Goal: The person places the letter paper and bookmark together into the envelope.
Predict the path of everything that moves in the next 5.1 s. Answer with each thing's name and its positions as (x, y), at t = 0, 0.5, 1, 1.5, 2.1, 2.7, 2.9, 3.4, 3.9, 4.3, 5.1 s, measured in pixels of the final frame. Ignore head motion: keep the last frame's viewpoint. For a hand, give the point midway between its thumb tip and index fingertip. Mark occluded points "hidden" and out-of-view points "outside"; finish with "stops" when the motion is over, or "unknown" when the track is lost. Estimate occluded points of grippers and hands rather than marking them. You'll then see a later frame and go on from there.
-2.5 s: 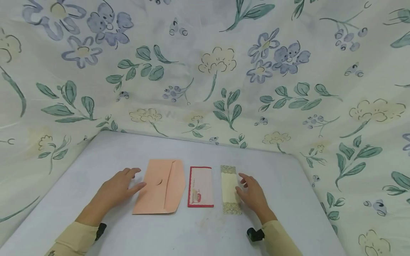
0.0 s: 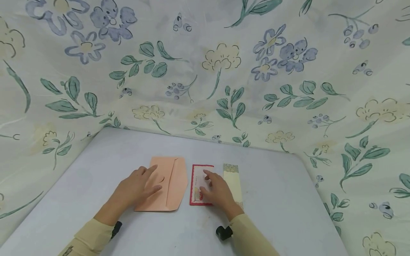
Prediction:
left hand: (150, 176) (152, 177) (156, 177) (158, 178) (155, 179) (156, 177) (157, 178) (166, 184) stops
right hand: (191, 178) (187, 179) (184, 178) (181, 179) (179, 180) (177, 179) (176, 180) (176, 181) (177, 180) stops

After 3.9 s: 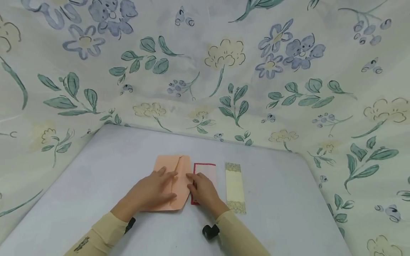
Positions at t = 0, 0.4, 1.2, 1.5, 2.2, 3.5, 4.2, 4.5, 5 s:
right hand: (178, 179) (178, 177) (179, 177) (178, 177) (179, 177) (194, 172) (200, 172) stops

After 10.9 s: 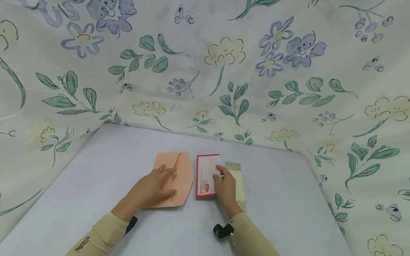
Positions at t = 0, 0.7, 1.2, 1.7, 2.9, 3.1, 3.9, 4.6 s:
red-bordered letter paper: (208, 176) (208, 175) (206, 175) (204, 174) (198, 175) (197, 176) (191, 178) (187, 179)
right hand: (205, 169) (204, 169) (203, 168) (201, 167) (195, 168) (194, 169) (188, 173) (183, 173)

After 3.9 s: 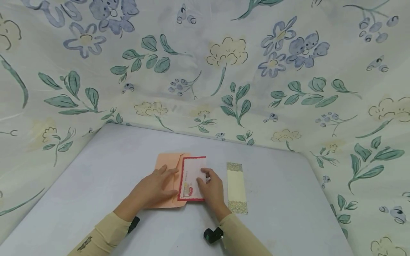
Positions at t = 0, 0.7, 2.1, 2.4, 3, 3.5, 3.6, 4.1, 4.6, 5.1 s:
red-bordered letter paper: (193, 178) (189, 179) (185, 179) (184, 179) (182, 180) (181, 180) (180, 179) stops
right hand: (189, 173) (184, 174) (185, 172) (183, 174) (181, 172) (179, 173) (178, 173) (173, 175) stops

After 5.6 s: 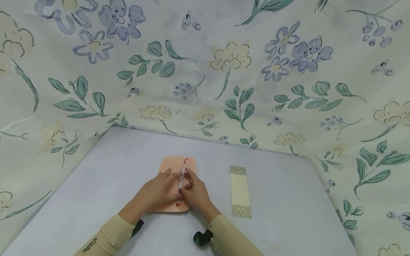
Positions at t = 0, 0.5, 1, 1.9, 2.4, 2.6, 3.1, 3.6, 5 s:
right hand: (174, 177) (182, 176) (190, 175) (201, 174) (208, 173) (209, 173) (214, 174) (218, 175) (226, 179)

